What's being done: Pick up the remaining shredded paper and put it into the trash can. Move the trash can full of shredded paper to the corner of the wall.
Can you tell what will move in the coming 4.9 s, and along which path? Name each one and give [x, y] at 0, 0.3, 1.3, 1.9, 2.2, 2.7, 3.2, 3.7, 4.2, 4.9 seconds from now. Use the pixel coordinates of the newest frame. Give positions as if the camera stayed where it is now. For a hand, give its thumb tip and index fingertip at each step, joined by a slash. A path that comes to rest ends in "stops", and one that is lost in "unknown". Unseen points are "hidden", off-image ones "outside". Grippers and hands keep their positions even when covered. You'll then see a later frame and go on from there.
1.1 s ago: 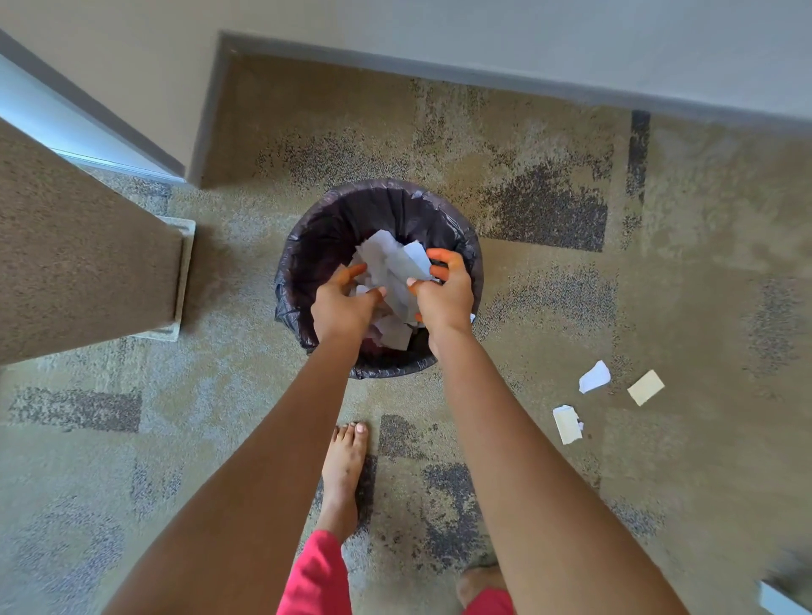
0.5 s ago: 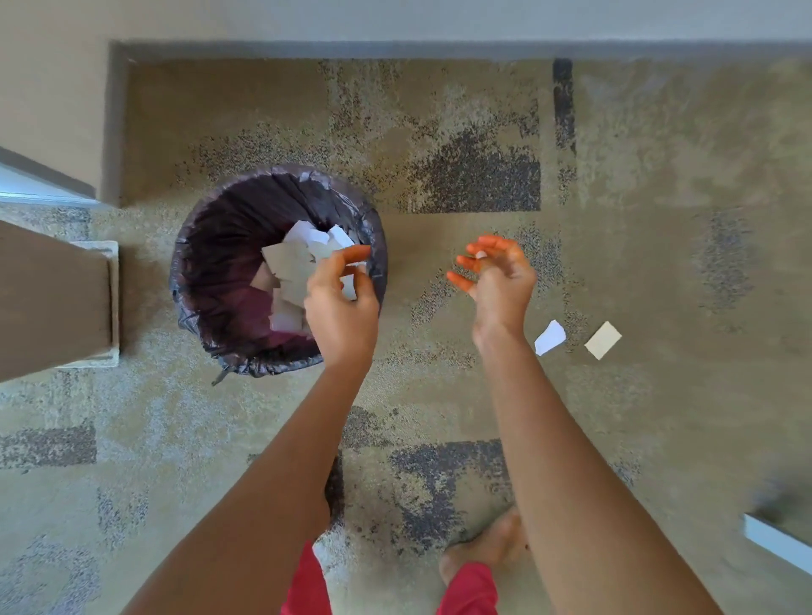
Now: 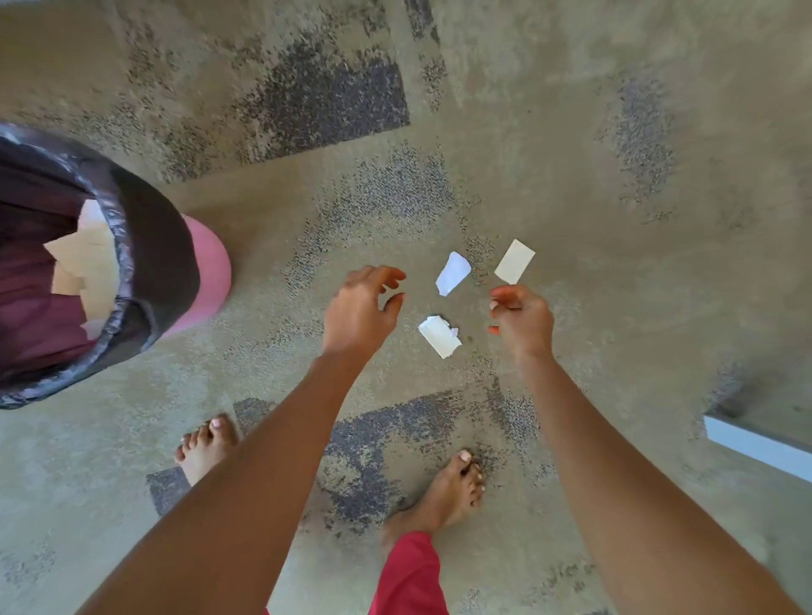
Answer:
pink trash can with black liner: [95, 266] [95, 266] [95, 266] [95, 266] [95, 266] [95, 266] [95, 266] [95, 266] [181, 273] [31, 203]
white paper scrap: [453, 273] [453, 273] [453, 273] [452, 294] [426, 293] [284, 259] [63, 233] hidden hidden hidden
beige rectangular paper scrap: [514, 261] [514, 261] [474, 284] [448, 296] [432, 303] hidden hidden hidden hidden hidden
torn cream paper scrap: [439, 336] [450, 342] [437, 347] [379, 318] [352, 311] [222, 297] [2, 266] hidden hidden hidden
left hand: [401, 294]/[401, 277] [438, 351]/[463, 323] [427, 338]/[429, 332] [367, 319]/[365, 315] [334, 314]/[336, 307] [194, 301]/[198, 320] outside outside outside outside
right hand: [496, 308]/[489, 298] [526, 322]/[513, 298] [486, 284]/[480, 273] [470, 290]/[468, 285] [440, 301]/[442, 288] [277, 276]/[276, 246] [26, 250]/[33, 203] [95, 233]/[111, 219] [129, 245]/[141, 222] outside

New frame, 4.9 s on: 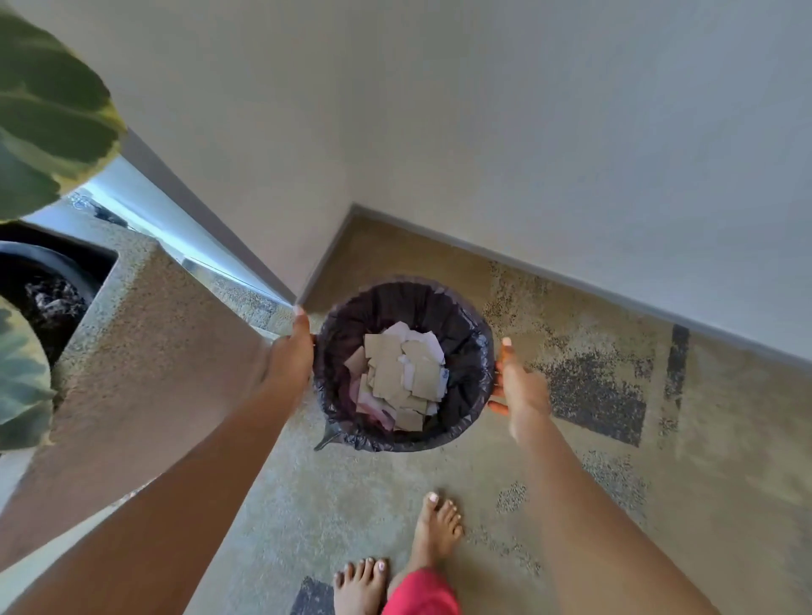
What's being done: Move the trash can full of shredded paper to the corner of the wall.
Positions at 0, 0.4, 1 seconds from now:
pink trash can with black liner: [403, 364] [396, 271] [385, 250]
left hand: [297, 302]/[312, 339] [302, 222]/[333, 252] [341, 224]/[307, 229]
right hand: [506, 333]/[494, 370] [480, 237]/[477, 265] [466, 233]/[473, 244]

